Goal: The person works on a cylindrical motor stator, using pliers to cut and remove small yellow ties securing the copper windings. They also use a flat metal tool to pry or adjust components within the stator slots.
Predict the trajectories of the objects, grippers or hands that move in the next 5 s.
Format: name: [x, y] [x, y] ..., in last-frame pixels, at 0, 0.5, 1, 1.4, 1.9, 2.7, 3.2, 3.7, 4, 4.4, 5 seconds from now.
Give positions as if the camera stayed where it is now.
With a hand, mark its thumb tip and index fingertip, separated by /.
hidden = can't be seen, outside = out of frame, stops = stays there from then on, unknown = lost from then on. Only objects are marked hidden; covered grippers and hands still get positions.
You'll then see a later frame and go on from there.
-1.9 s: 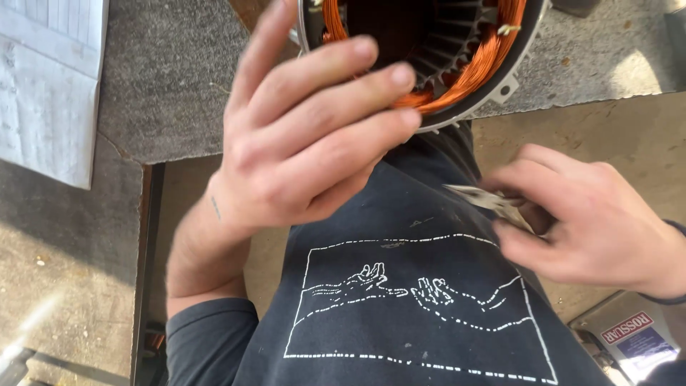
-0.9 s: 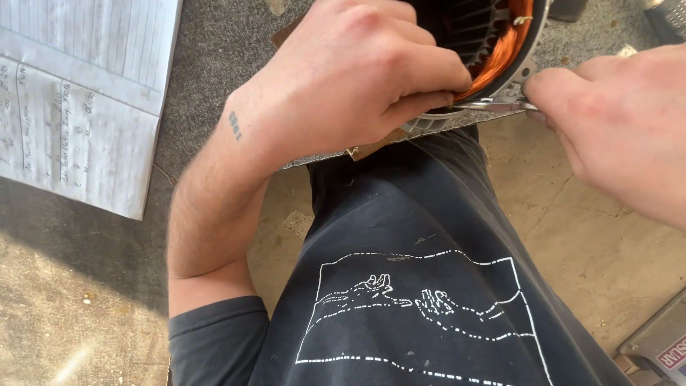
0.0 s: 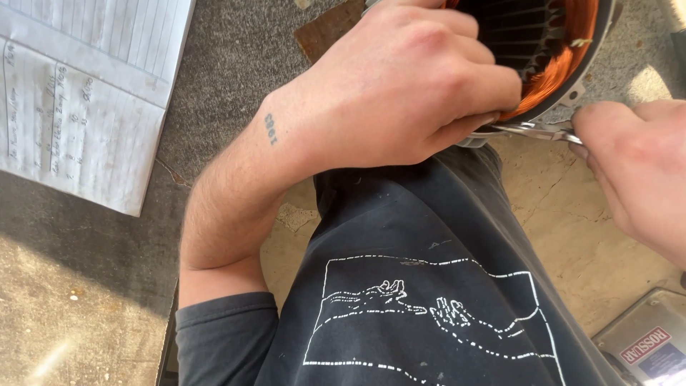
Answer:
finned motor stator with copper windings: [498, 27] [498, 27] [498, 27] [498, 27] [498, 27] [498, 27] [498, 27] [498, 27] outside outside outside
metal needle-nose pliers: [547, 131] [543, 127] [529, 170] [504, 208] [510, 197] [575, 152] [630, 113] [630, 113] [630, 113] [630, 113] hidden
flat dark prying tool: [644, 32] [644, 32] [644, 32] [644, 32] [644, 32] [644, 32] outside outside outside outside outside
small yellow tie: hidden hidden [483, 163] [451, 204] [474, 207] [223, 79] [230, 79] stops
left hand: [476, 120]/[487, 107] [469, 111]/[488, 98] [474, 128]/[480, 115] [496, 175]/[534, 131] [490, 212]/[498, 199] [245, 115]/[248, 112] [247, 122]/[223, 86] [523, 158]/[583, 30] [508, 155]/[597, 48] [515, 138]/[552, 76] [505, 117]/[523, 83]
right hand: [590, 145]/[592, 143] [563, 145]/[576, 136] [527, 160]/[553, 141] [500, 192]/[511, 175] [495, 198]/[499, 183] [666, 106]/[678, 77] [684, 0]/outside outside outside outside [646, 170]/outside

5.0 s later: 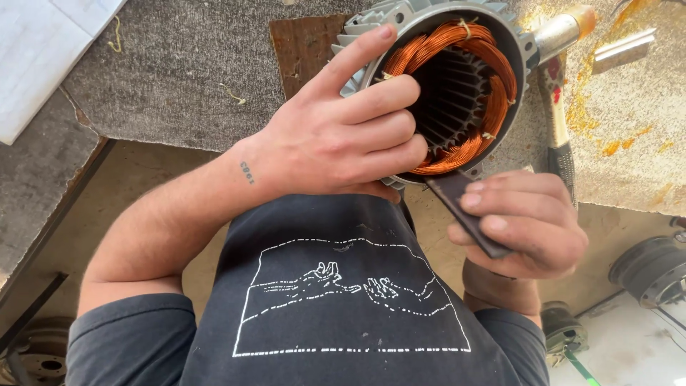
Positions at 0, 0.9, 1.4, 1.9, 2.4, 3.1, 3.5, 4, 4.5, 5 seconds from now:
finned motor stator with copper windings: [439, 91] [445, 80] [450, 74] [463, 86] [472, 84] [469, 77] [476, 86] [458, 101] [458, 119] [446, 131]
flat dark prying tool: [467, 212] [442, 201] [432, 192] [573, 221] [508, 204] [471, 191] [477, 204] [483, 203] [552, 284] [413, 234]
left hand: [374, 163]/[389, 142] [374, 147]/[383, 132] [377, 151]/[389, 125] [381, 170]/[409, 129] [385, 126]/[407, 129] [389, 127]/[412, 126] [395, 129]/[423, 129] [408, 177]/[432, 137] [380, 201]/[425, 126] [371, 137]/[414, 17]
right hand: [443, 230]/[501, 218] [423, 202]/[477, 210] [414, 179]/[460, 188] [567, 231]/[585, 226] [491, 247]/[535, 216] [441, 213]/[502, 205] [445, 220]/[502, 221] [449, 209]/[496, 210] [546, 262]/[584, 244] [393, 231]/[434, 183]

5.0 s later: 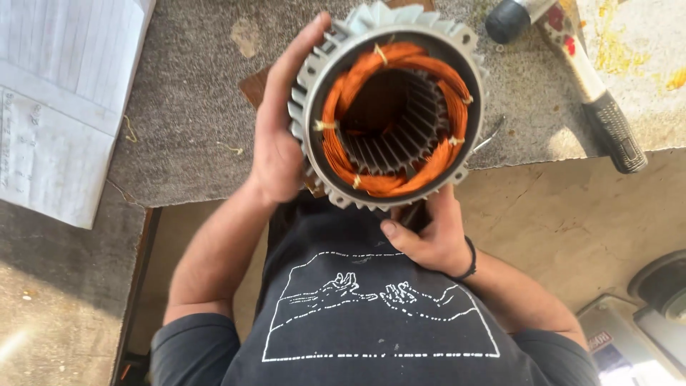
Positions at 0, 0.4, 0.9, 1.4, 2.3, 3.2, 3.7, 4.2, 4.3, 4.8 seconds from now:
finned motor stator with copper windings: [386, 113] [390, 117] [376, 93] [382, 68] [388, 55] stops
metal needle-nose pliers: [488, 137] [488, 137] [488, 137] [488, 137] [490, 164] [474, 172] [459, 180] [356, 162] [349, 167] [338, 164]
flat dark prying tool: [409, 218] [472, 168] [543, 55] [495, 16] stops
small yellow tie: [357, 180] [357, 180] [357, 180] [357, 180] [357, 180] [357, 180] [357, 180] [357, 180] [357, 180] [332, 138]
left hand: [287, 149]/[305, 33] [328, 227]/[284, 114] [333, 186]/[273, 115] [328, 157]/[290, 102] unknown
right hand: [391, 221]/[414, 162] [433, 173]/[437, 136] [602, 38]/[613, 6] [484, 107]/[498, 70] [487, 133]/[505, 107] unknown

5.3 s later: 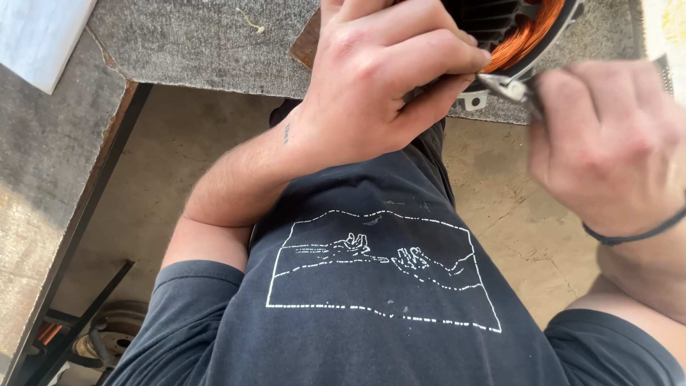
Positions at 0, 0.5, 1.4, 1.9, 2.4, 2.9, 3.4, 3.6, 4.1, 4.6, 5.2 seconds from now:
finned motor stator with copper windings: [482, 21] [482, 21] [482, 21] [482, 21] [482, 21] [482, 21] [482, 21] [482, 21] [517, 19] [505, 10] [483, 26]
metal needle-nose pliers: [514, 90] [468, 141] [434, 182] [552, 115] [483, 84] [471, 82] [425, 160] [418, 159] [554, 142] [542, 122] [601, 81]
small yellow tie: hidden hidden [386, 183] [258, 15] stops
small yellow tie: hidden hidden hidden hidden hidden hidden [383, 161] [395, 155] [336, 87] [273, 13] [273, 13]
left hand: [445, 78]/[465, 71] [449, 89]/[462, 79] [391, 183]/[385, 172] outside [392, 40]/[418, 30] [412, 55]/[413, 35] [407, 114]/[437, 71] [405, 182]/[416, 142] [302, 29]/[304, 13] [400, 57]/outside [372, 100]/[354, 47]
right hand: [560, 102]/[554, 82] [469, 114]/[496, 108] [440, 185]/[445, 149] [601, 113]/[596, 76] [539, 94]/[540, 48] [488, 78]/[511, 70] [416, 155]/[433, 146] [405, 162]/[418, 144] [537, 153]/[515, 139] [532, 134]/[504, 133] [593, 68]/[593, 58]

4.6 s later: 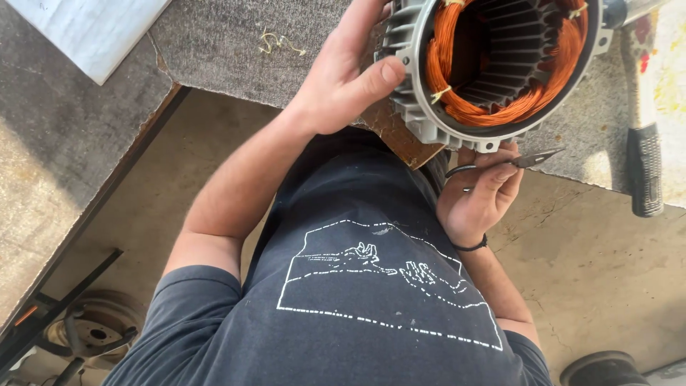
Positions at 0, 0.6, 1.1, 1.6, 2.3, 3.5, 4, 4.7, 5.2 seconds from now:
metal needle-nose pliers: [522, 162] [575, 130] [500, 146] [475, 152] [495, 159] [472, 157] [427, 188] [541, 155] [517, 138]
small yellow tie: [439, 94] [439, 94] [439, 94] [452, 124] [459, 127] [440, 130] [384, 184] [289, 16] [289, 16]
left hand: [394, 76]/outside [363, 111]/[352, 58] [427, 109]/[442, 107] [427, 106]/[445, 108] [429, 110]/[447, 110] [437, 116]/[451, 117] [422, 164]/[455, 160] [231, 9]/outside [434, 95]/[471, 80]
right hand: [511, 171]/[487, 168] [570, 118]/[571, 109] [536, 148]/[546, 124] [493, 170]/[502, 157] [524, 173]/[525, 153] [470, 160]/[487, 160] [425, 190]/[440, 179] [579, 155]/[580, 129] [559, 138]/[570, 117]

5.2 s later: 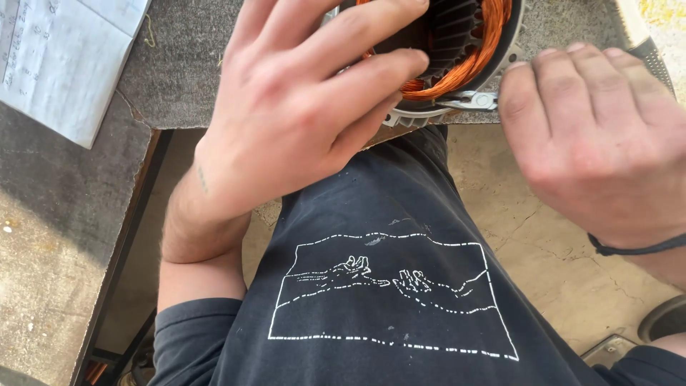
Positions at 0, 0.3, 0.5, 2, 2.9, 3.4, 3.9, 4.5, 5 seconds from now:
finned motor stator with copper windings: [423, 32] [423, 32] [423, 32] [383, 51] [347, 49] [325, 79] [325, 79] [340, 111] [333, 71]
metal needle-nose pliers: [480, 101] [467, 105] [467, 102] [485, 102] [530, 153] [398, 204] [467, 172] [486, 159] [487, 70]
small yellow tie: hidden hidden hidden hidden [477, 165] [367, 218] [126, 112] [84, 115] [84, 115]
left hand: [368, 94]/[397, 67] [375, 85]/[393, 77] [376, 89]/[394, 79] [393, 116]/[400, 99] [391, 135]/[400, 83] [363, 231]/[356, 216] [154, 126]/[130, 119] [208, 113]/[233, 19] [276, 187]/[254, 67]
right hand: [526, 86]/[529, 60] [516, 82]/[522, 58] [514, 86]/[520, 58] [499, 103]/[511, 75] [511, 168]/[524, 142] [392, 221]/[388, 202] [462, 182]/[453, 173] [408, 175]/[464, 146] [432, 99]/[468, 67]

